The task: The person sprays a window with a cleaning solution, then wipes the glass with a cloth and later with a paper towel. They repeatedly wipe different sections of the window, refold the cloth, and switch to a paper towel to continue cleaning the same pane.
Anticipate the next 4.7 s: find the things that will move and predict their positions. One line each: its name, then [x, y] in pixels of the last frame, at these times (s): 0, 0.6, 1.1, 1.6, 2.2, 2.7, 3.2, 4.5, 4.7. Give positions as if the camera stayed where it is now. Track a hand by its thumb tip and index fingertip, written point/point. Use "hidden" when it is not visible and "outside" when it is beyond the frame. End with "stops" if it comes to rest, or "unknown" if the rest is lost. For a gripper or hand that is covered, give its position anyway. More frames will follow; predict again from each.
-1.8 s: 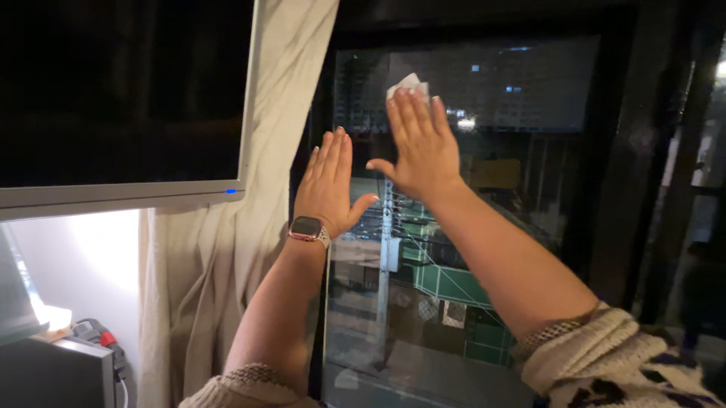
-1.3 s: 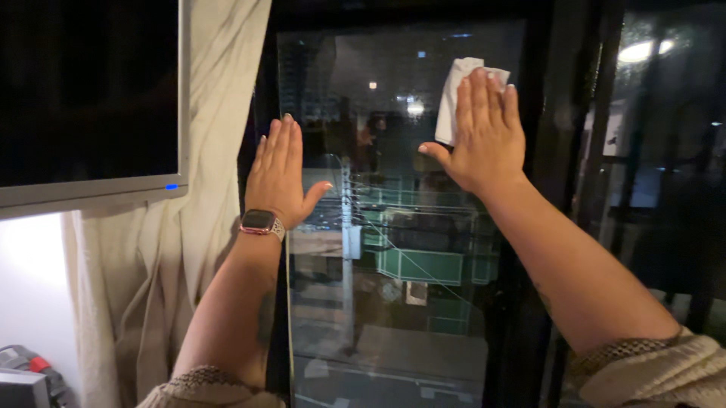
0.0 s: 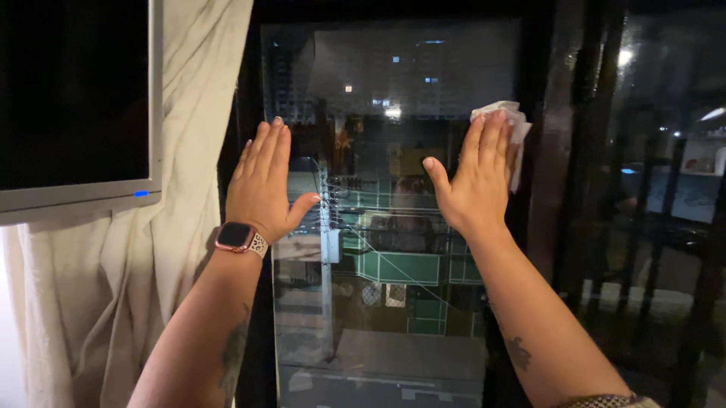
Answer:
white paper towel: [505, 128] [366, 130] [298, 131] [321, 164] [486, 155] [489, 196] [395, 186] [329, 230] [396, 223]
left hand: [321, 193]/[285, 129] [307, 194]/[259, 120] [304, 190]/[256, 120] [316, 191]/[278, 127] [309, 185]/[275, 130] [313, 231]/[280, 170] [310, 234]/[270, 171] [312, 279]/[280, 218] [312, 277]/[277, 218]
right hand: [427, 161]/[477, 117] [298, 169]/[338, 119] [266, 181]/[258, 136] [280, 249]/[283, 180] [409, 200]/[449, 148] [412, 239]/[460, 190] [320, 230]/[370, 178] [298, 293]/[299, 241] [338, 285]/[358, 229]

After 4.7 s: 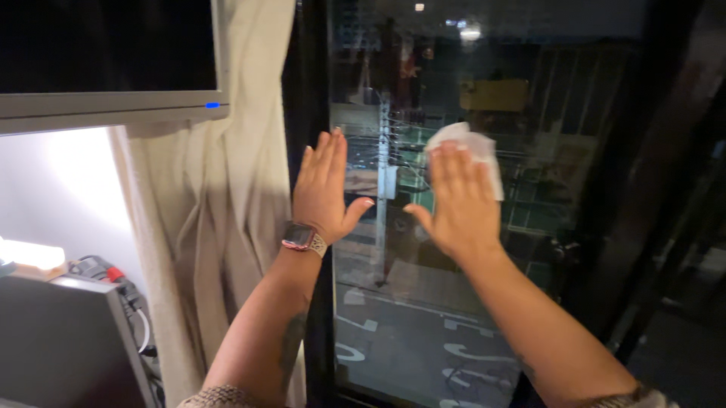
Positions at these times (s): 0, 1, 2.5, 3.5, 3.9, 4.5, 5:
white paper towel: [470, 151] [576, 196] [363, 213] [532, 233] [531, 253] [526, 261] [531, 266]
left hand: [375, 201]/[343, 138] [376, 231]/[348, 172] [373, 248]/[333, 197] [370, 249]/[329, 207] [372, 265]/[338, 221] [371, 289]/[346, 246] [374, 291]/[346, 247]
right hand: [400, 211]/[426, 155] [469, 207]/[544, 184] [350, 261]/[337, 232] [457, 262]/[504, 230] [463, 283]/[508, 254] [460, 289]/[499, 258] [446, 291]/[497, 255]

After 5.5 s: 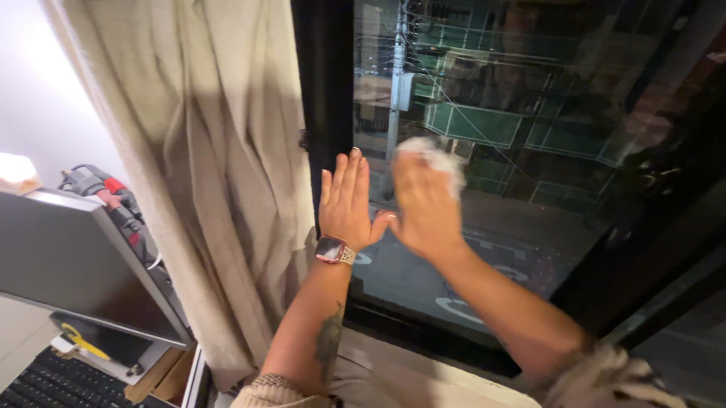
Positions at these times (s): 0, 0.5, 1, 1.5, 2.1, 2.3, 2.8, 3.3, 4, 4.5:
white paper towel: [432, 160] [395, 184] [419, 185] [559, 204] [570, 246] [569, 250] [560, 246] [545, 239] [371, 176] [385, 228]
left hand: [397, 215]/[365, 160] [398, 211]/[365, 156] [394, 224]/[369, 177] [388, 221]/[364, 175] [389, 222]/[362, 177] [389, 222]/[363, 178] [389, 225]/[361, 181] [390, 226]/[361, 181] [386, 240]/[354, 185] [385, 243]/[353, 185]
right hand: [381, 206]/[401, 156] [366, 238]/[363, 200] [395, 239]/[391, 200] [490, 244]/[520, 206] [494, 270]/[544, 241] [507, 269]/[543, 243] [531, 248]/[554, 246] [536, 243]/[546, 238] [353, 200]/[359, 183] [359, 245]/[363, 229]

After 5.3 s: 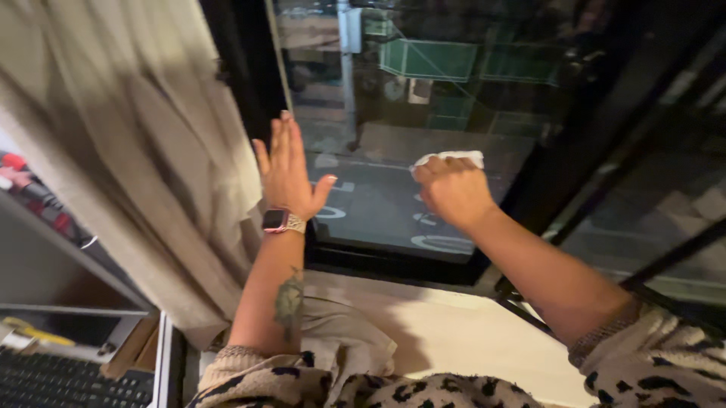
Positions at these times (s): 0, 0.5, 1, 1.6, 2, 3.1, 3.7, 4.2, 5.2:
white paper towel: [450, 160] [490, 161] [486, 184] [402, 174] [329, 165] [393, 194] [474, 203] [471, 212] [396, 205]
left hand: [339, 176]/[296, 123] [339, 177]/[293, 125] [338, 195]/[304, 160] [323, 206]/[299, 166] [311, 215]/[306, 174] [320, 235]/[314, 202] [315, 240]/[314, 201] [314, 239]/[312, 201] [318, 239]/[308, 205]
right hand: [428, 182]/[421, 177] [473, 179]/[480, 177] [468, 191]/[473, 196] [386, 179]/[391, 182] [311, 174]/[311, 169] [376, 207]/[380, 204] [458, 213]/[463, 215] [459, 226]/[461, 222] [382, 216]/[387, 214]

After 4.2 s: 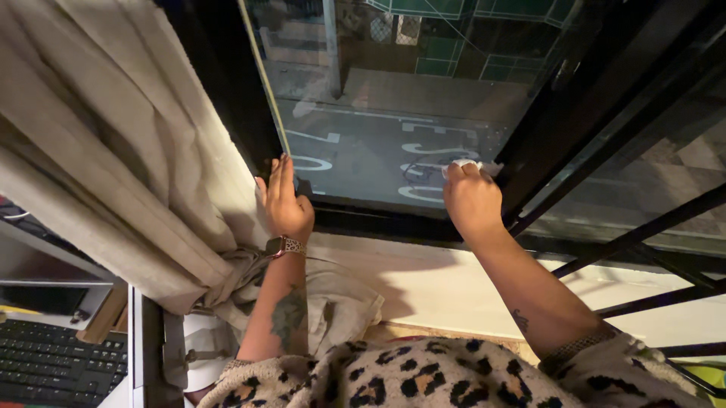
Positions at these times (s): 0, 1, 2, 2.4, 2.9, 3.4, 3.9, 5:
white paper towel: [465, 167] [384, 160] [335, 157] [389, 166] [448, 180] [455, 189] [445, 202] [382, 194]
left hand: [295, 199]/[289, 157] [299, 199]/[285, 162] [289, 210]/[275, 181] [298, 208]/[291, 185] [294, 206]/[287, 183] [296, 208]/[291, 185] [296, 207]/[291, 184] [293, 219]/[286, 201]
right hand: [451, 182]/[454, 178] [369, 172]/[374, 170] [313, 174]/[315, 185] [371, 182]/[369, 185] [429, 195]/[427, 198] [440, 199]/[439, 201] [433, 208]/[432, 213] [375, 193]/[376, 192]

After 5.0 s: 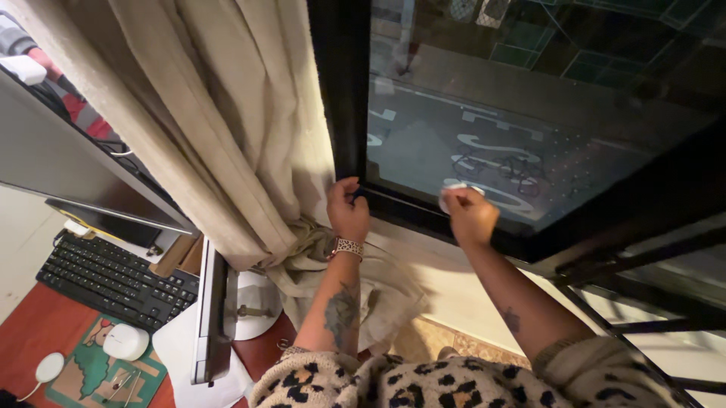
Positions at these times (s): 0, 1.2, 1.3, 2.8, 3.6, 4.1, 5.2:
white paper towel: [456, 193] [380, 161] [378, 164] [515, 209] [526, 212] [508, 227] [447, 351]
left hand: [359, 199]/[356, 180] [361, 197]/[358, 181] [362, 195]/[358, 182] [420, 210]/[422, 191] [451, 216]/[456, 197] [465, 226]/[467, 214] [430, 368]/[418, 355]
right hand: [449, 190]/[451, 189] [375, 164]/[374, 164] [374, 167]/[374, 168] [494, 213]/[498, 211] [522, 221]/[525, 215] [521, 228]/[532, 226] [465, 340]/[469, 322]

